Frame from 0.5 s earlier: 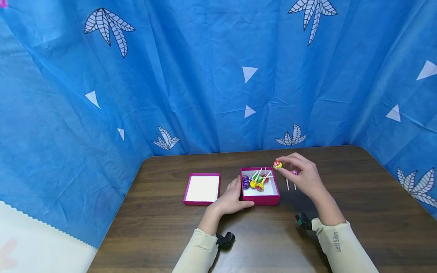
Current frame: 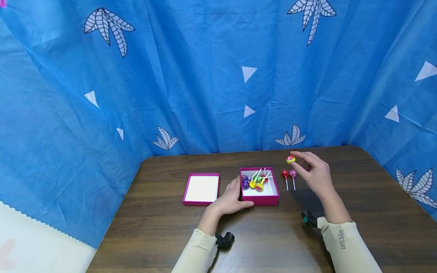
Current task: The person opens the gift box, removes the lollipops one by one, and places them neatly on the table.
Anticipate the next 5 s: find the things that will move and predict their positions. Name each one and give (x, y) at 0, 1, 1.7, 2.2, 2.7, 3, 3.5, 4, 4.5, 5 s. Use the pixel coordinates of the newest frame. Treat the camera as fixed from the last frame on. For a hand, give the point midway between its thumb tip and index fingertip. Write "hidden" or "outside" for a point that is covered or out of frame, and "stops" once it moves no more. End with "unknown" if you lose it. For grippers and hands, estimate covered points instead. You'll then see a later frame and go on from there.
yellow lollipop: (292, 160) (305, 174) (303, 177) stops
right hand: (293, 159) (307, 169) (306, 172) (305, 171) (306, 172) (306, 172) (307, 170) (302, 165) (274, 176) (263, 187)

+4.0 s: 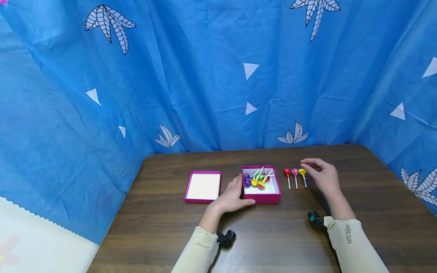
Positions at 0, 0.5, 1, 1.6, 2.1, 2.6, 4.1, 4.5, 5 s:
yellow lollipop: (262, 184) (262, 184) (262, 184) (262, 185) (263, 186) (262, 186) (303, 159) (312, 163) (316, 175)
right hand: (304, 163) (276, 175) (265, 186) (262, 187) (262, 189) (262, 189) (305, 157) (316, 159) (319, 170)

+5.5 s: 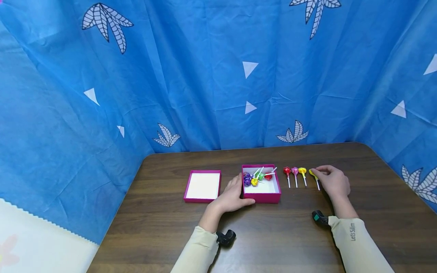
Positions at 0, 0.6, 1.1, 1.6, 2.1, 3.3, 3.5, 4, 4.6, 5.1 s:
right hand: (318, 171) (317, 172) (317, 171) (320, 169) (322, 169) (259, 172) (258, 174) (262, 172) (262, 171) (264, 166)

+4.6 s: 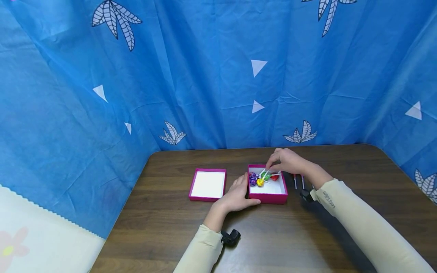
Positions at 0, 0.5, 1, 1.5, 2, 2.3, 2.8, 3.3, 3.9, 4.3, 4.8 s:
yellow lollipop: (262, 180) (263, 176) (275, 167) (297, 161) (317, 162) (327, 165) (334, 173) (331, 175) stops
right hand: (269, 172) (270, 166) (288, 157) (317, 155) (338, 164) (345, 172) (350, 180) (343, 185) (341, 189) stops

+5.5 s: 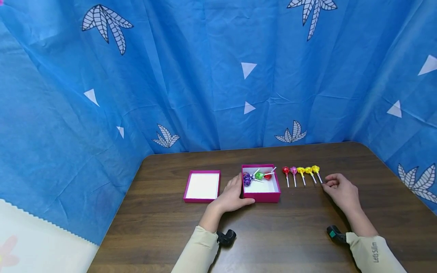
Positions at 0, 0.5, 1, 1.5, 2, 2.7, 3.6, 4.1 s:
right hand: (328, 184) (333, 182) (314, 168) (274, 169) (263, 175) stops

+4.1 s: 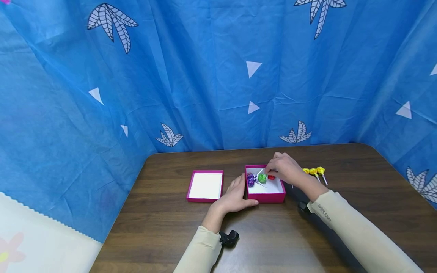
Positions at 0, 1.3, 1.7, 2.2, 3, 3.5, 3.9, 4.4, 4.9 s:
green lollipop: (262, 178) (305, 167) (325, 178) (333, 191) (335, 196) (335, 194) (332, 193) stops
right hand: (267, 176) (312, 171) (332, 183) (341, 197) (341, 200) (340, 198) (340, 198) (336, 200) (334, 198)

